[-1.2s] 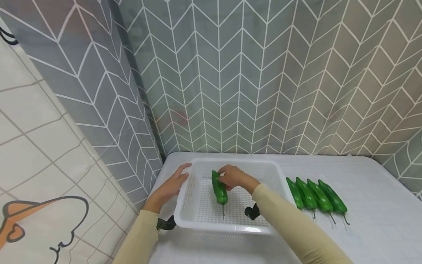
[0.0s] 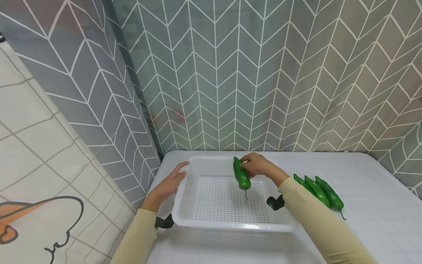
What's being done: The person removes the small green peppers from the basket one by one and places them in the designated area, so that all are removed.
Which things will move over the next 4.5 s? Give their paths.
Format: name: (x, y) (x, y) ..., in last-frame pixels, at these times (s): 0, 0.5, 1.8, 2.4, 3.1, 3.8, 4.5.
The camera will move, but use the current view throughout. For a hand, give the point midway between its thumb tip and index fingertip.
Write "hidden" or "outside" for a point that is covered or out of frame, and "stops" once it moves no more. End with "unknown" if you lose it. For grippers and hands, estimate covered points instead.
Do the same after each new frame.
small green pepper: (241, 175) (249, 172) (267, 168) (277, 168) (287, 169) (295, 171) (304, 173)
right hand: (240, 165) (247, 163) (265, 157) (276, 157) (286, 159) (296, 162) (305, 164)

